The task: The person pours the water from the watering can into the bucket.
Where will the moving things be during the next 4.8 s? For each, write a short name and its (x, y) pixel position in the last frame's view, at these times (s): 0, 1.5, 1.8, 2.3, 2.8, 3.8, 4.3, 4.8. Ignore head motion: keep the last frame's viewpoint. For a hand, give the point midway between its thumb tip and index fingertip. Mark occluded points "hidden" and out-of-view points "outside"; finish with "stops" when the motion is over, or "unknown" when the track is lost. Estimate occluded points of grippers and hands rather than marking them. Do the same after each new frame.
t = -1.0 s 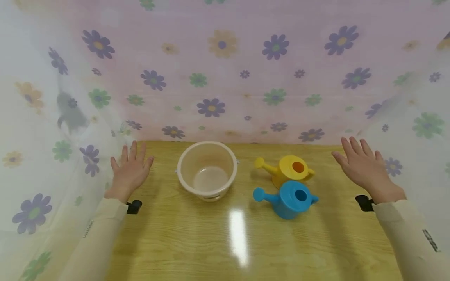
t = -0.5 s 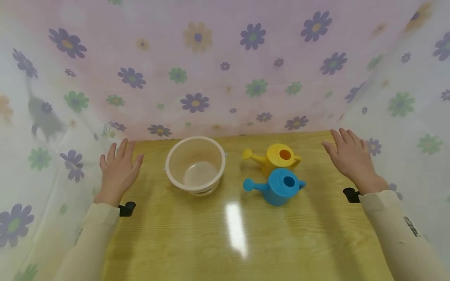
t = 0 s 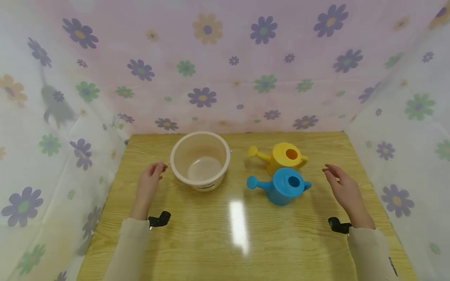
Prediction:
blue watering can: (285, 187) (274, 191) (273, 192) (273, 194) (271, 196) (271, 200) (275, 202) (269, 198)
beige plastic bucket: (201, 162) (208, 169) (209, 168) (209, 168) (208, 169) (206, 173) stops
left hand: (167, 163) (184, 181) (187, 175) stops
right hand: (330, 168) (292, 208) (292, 210) (290, 211) (286, 215) (284, 217) (295, 223) (287, 216)

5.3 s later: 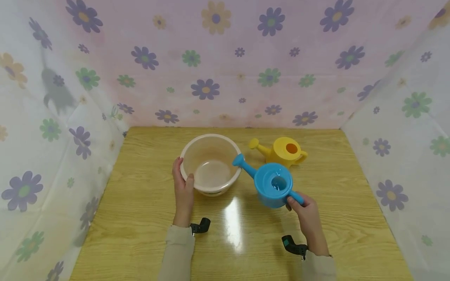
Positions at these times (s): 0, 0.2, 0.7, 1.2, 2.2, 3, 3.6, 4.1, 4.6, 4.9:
blue watering can: (272, 186) (272, 185) (272, 186) (271, 181) (273, 179) (272, 176) (269, 181) (268, 182) (265, 183) (263, 184)
right hand: (295, 203) (296, 202) (298, 199) (300, 194) (295, 186) (295, 181) (292, 186) (292, 189) (288, 188) (286, 188)

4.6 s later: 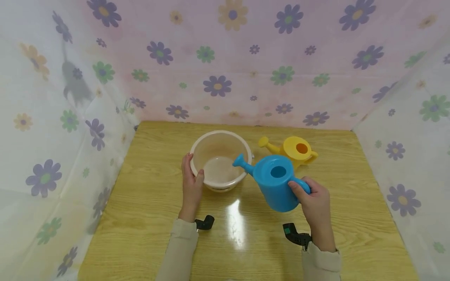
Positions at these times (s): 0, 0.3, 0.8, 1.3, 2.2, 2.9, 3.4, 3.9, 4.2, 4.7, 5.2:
blue watering can: (276, 182) (274, 183) (274, 182) (273, 182) (278, 172) (278, 169) (277, 171) (276, 173) (275, 168) stops
right hand: (300, 188) (297, 188) (296, 188) (296, 188) (302, 173) (304, 166) (304, 166) (302, 164) (302, 165) (297, 165) (295, 166)

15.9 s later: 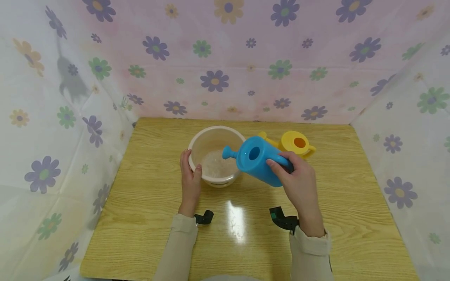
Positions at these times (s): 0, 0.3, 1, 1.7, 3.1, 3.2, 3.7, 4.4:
right hand: (278, 160) (277, 159) (277, 159) (276, 159) (273, 156) (273, 156) (269, 160) (267, 160)

